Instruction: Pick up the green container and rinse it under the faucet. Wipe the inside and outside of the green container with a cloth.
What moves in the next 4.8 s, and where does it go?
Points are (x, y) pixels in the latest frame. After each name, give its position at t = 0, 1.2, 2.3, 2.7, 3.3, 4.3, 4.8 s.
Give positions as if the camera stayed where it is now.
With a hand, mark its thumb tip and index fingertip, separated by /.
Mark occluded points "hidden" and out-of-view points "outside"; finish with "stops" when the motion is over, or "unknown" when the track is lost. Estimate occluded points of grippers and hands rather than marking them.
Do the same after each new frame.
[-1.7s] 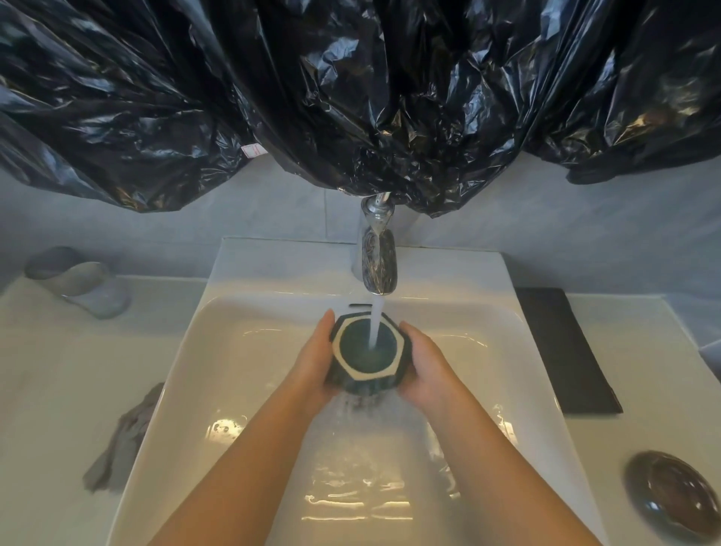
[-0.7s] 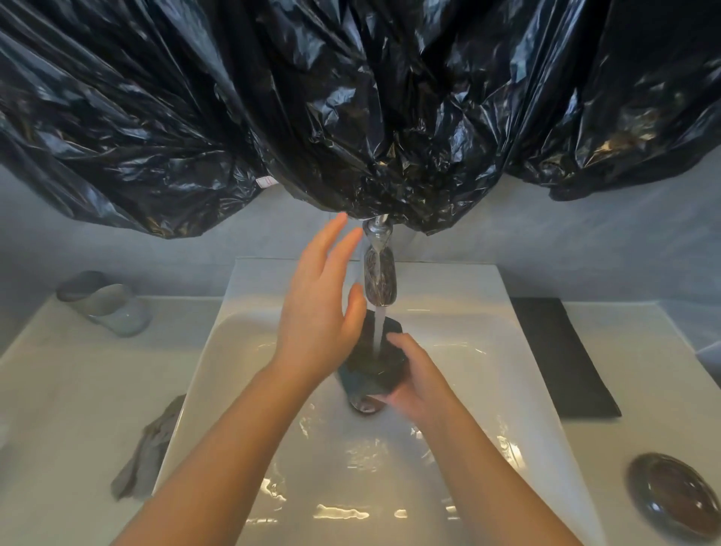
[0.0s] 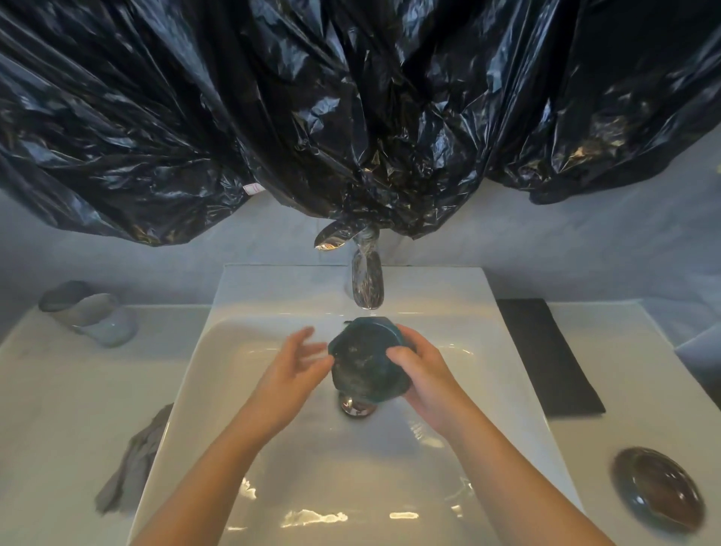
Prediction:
green hexagonal ceramic container: (370, 359) (348, 377) (288, 415) (318, 401) (376, 384) (370, 375) (370, 371)
gray-brown cloth: (136, 462) (136, 462) (170, 435) (184, 366) (363, 400) (356, 382) (354, 379)
left hand: (332, 358)/(319, 324) (320, 390)/(329, 351) (170, 453)/(186, 412) (205, 378)/(203, 334) (363, 438)/(372, 385) (379, 394)/(387, 372) (377, 387)/(382, 368)
right hand: (383, 352)/(377, 328) (361, 404)/(355, 350) (306, 387)/(280, 388) (329, 373)/(306, 370) (395, 361)/(371, 344) (376, 353)/(361, 340) (373, 337)/(359, 332)

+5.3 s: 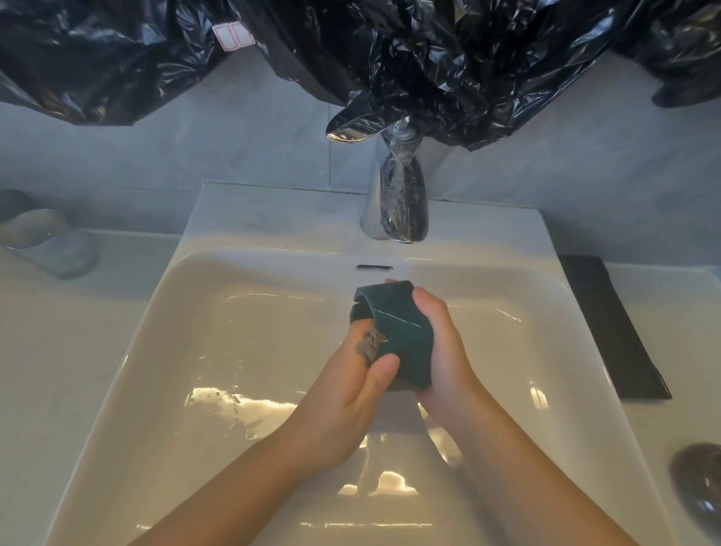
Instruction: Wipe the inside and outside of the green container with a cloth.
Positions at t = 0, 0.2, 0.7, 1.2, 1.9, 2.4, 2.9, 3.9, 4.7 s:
green hexagonal ceramic container: (394, 334) (395, 335) (390, 327) (392, 330) (391, 330) (383, 328) (389, 330) (387, 319) (398, 327)
gray-brown cloth: (371, 343) (361, 334) (354, 323) (358, 326) (361, 324) (355, 327) (365, 326) (357, 304) (364, 310)
left hand: (398, 347)/(410, 327) (396, 338)/(410, 320) (388, 316)/(396, 308) (385, 317)/(403, 312) (387, 325)/(399, 316) (377, 320)/(392, 322) (393, 322)/(406, 319) (389, 307)/(398, 293) (388, 296)/(405, 301)
right hand: (401, 294)/(372, 301) (411, 315)/(392, 273) (399, 319)/(391, 271) (395, 320)/(393, 272) (394, 303)/(365, 297) (397, 314)/(375, 278) (403, 306)/(367, 295) (400, 309)/(390, 269) (403, 321)/(402, 273)

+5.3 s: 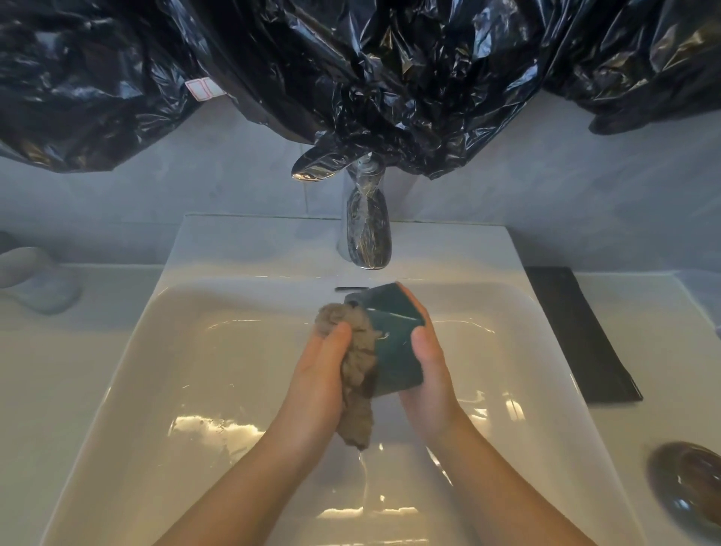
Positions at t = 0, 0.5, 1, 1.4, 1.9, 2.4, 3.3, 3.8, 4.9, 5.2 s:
green hexagonal ceramic container: (386, 339) (383, 345) (388, 342) (387, 348) (389, 341) (389, 340) (378, 350) (378, 349) (358, 354) (370, 350)
gray-brown cloth: (351, 366) (367, 359) (376, 344) (376, 367) (376, 346) (359, 317) (374, 367) (374, 357) (325, 367) (294, 343)
left hand: (344, 321)/(368, 312) (358, 362)/(382, 348) (367, 339)/(386, 334) (387, 335)/(389, 349) (350, 372)/(367, 352) (342, 311)/(350, 320) (371, 355)/(376, 357) (352, 365)/(371, 356) (347, 346)/(354, 347) (274, 329)/(294, 332)
right hand: (409, 318)/(382, 291) (418, 314)/(363, 306) (423, 313)/(372, 303) (420, 316)/(372, 315) (423, 317)/(374, 303) (427, 315)/(374, 301) (411, 323)/(358, 317) (413, 319)/(363, 310) (351, 355)/(363, 292) (390, 344)/(367, 299)

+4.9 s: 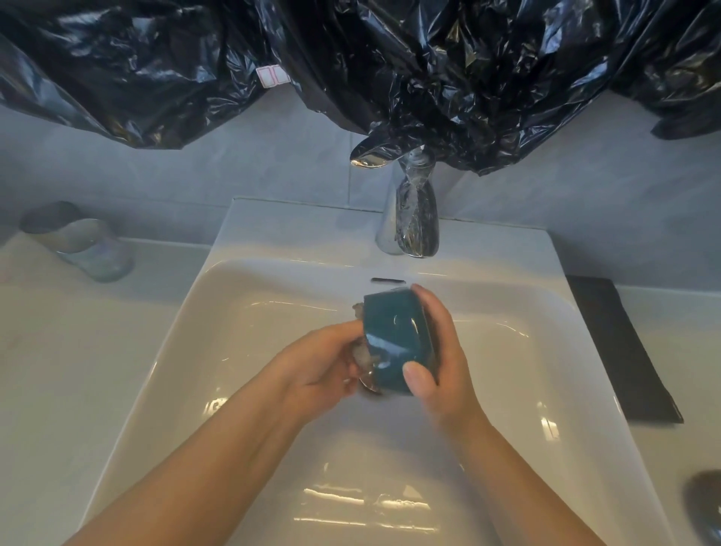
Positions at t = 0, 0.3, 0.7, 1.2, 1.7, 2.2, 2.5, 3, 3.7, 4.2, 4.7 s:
green hexagonal ceramic container: (398, 341) (410, 338) (402, 344) (383, 356) (395, 339) (360, 379) (378, 343) (364, 389) (377, 375) (380, 371) (376, 346)
gray-brown cloth: (363, 351) (333, 326) (300, 299) (338, 323) (345, 327) (334, 334) (333, 326) (354, 334) (350, 334) (349, 337) (332, 323)
left hand: (384, 333)/(392, 334) (315, 311)/(335, 315) (289, 313)/(293, 262) (343, 329)/(356, 288) (375, 324)/(351, 300) (338, 340)/(356, 320) (336, 327)/(345, 304) (355, 350)/(374, 313) (354, 349)/(374, 306) (344, 346)/(373, 307) (334, 329)/(356, 297)
right hand: (393, 340)/(405, 282) (435, 331)/(407, 290) (437, 311)/(379, 306) (413, 310)/(360, 326) (416, 326)/(416, 299) (375, 353)/(359, 322) (395, 340)/(396, 300) (384, 358)/(364, 329) (385, 346)/(375, 324) (388, 345)/(377, 315) (391, 328)/(389, 300)

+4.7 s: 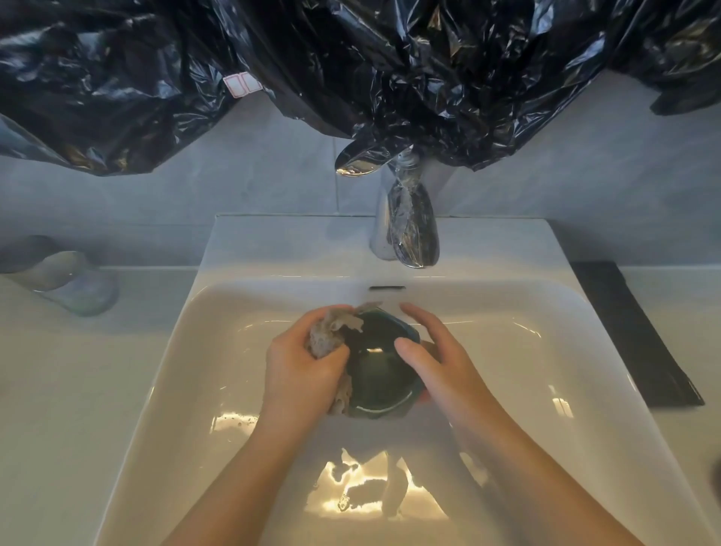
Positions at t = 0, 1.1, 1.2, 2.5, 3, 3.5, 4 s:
green hexagonal ceramic container: (381, 361) (377, 358) (379, 390) (374, 375) (376, 384) (375, 364) (376, 366)
left hand: (334, 347)/(354, 311) (339, 352)/(358, 318) (345, 366)/(371, 336) (339, 358)/(363, 322) (344, 357)/(360, 324) (342, 348)/(352, 315) (344, 352)/(345, 317)
right hand: (395, 340)/(390, 310) (400, 346)/(390, 316) (405, 355)/(378, 338) (404, 361)/(379, 325) (399, 355)/(385, 329) (402, 355)/(391, 328) (394, 377)/(402, 303)

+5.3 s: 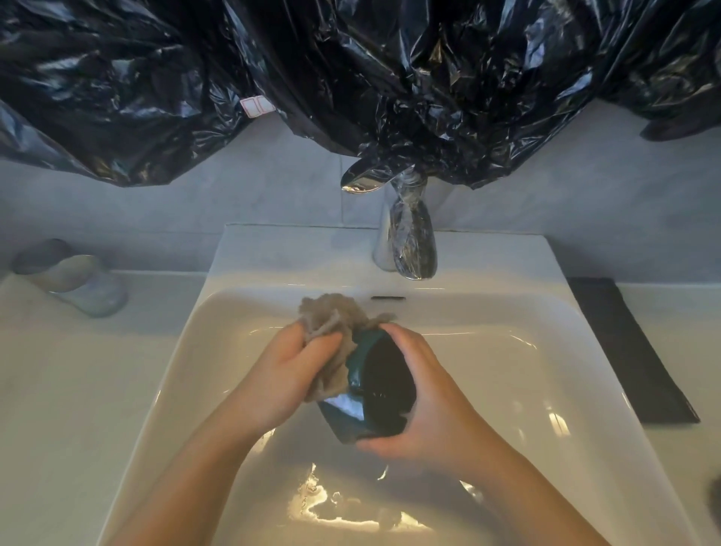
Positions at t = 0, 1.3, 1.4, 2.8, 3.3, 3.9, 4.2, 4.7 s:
green hexagonal ceramic container: (370, 385) (400, 363) (391, 364) (418, 339) (392, 356) (403, 355) (413, 346) (410, 353)
gray-brown cloth: (332, 338) (350, 349) (343, 340) (367, 360) (332, 360) (362, 354) (359, 378) (366, 374)
left hand: (344, 332)/(345, 344) (351, 348)/(350, 298) (344, 322)/(348, 289) (361, 371)/(375, 342) (330, 361)/(356, 330) (365, 352)/(379, 323) (361, 375)/(384, 349) (370, 360)/(389, 338)
right hand: (350, 443)/(372, 329) (391, 375)/(355, 332) (390, 381)/(360, 329) (443, 329)/(378, 316) (405, 348)/(354, 331) (399, 362)/(367, 332) (413, 346)/(373, 334) (401, 349)/(366, 341)

